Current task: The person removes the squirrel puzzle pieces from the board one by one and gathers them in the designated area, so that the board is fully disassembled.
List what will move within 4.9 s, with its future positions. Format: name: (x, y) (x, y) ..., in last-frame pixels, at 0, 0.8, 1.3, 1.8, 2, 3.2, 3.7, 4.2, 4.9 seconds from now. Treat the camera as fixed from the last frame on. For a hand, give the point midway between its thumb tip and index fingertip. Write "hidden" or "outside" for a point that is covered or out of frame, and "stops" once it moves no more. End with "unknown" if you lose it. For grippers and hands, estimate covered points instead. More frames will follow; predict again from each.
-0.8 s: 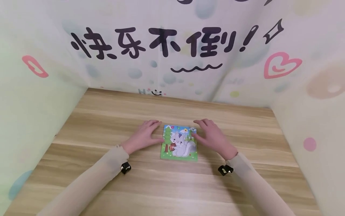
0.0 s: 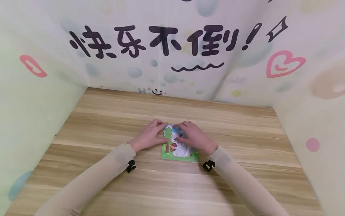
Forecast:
puzzle piece with green pine tree: (171, 132) (171, 133) (171, 132) (170, 132) (170, 132) (171, 131) (171, 131) (172, 131) (181, 131)
right hand: (174, 133) (170, 133) (170, 134) (171, 133) (171, 133) (170, 132) (170, 133) (171, 132) (183, 132)

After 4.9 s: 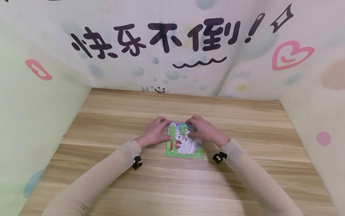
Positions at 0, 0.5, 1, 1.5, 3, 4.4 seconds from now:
puzzle piece with green pine tree: (185, 129) (201, 128) (218, 128) (223, 127) stops
right hand: (186, 129) (202, 128) (219, 128) (224, 127) (223, 124) (188, 131)

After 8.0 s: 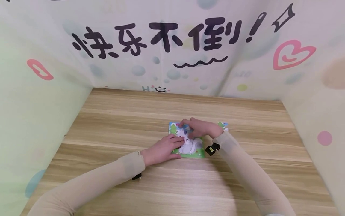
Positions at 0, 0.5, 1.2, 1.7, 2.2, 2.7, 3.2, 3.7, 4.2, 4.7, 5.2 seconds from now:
right hand: (183, 132) (183, 132) (183, 131) (183, 131) (185, 127) (186, 129) (186, 130) (186, 131) (186, 131) (187, 133) (190, 132)

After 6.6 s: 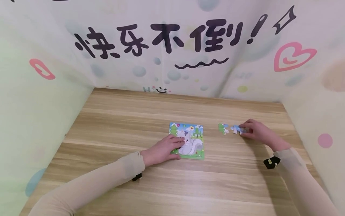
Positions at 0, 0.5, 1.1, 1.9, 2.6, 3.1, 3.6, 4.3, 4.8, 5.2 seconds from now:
right hand: (239, 131) (237, 130) (238, 130) (239, 129) (226, 130) (209, 131) (197, 136) (193, 137) stops

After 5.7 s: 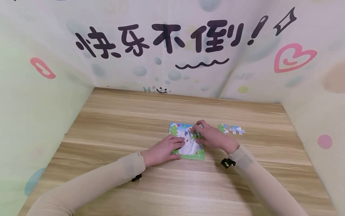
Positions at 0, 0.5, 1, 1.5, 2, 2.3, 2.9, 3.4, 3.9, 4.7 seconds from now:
puzzle piece with flower and small trees: (196, 133) (196, 133) (196, 132) (196, 132) (197, 132) (198, 132) (198, 131) (199, 134) (199, 137) (209, 140)
right hand: (194, 137) (194, 136) (195, 135) (197, 133) (199, 132) (199, 134) (198, 135) (200, 137) (201, 139) (211, 140)

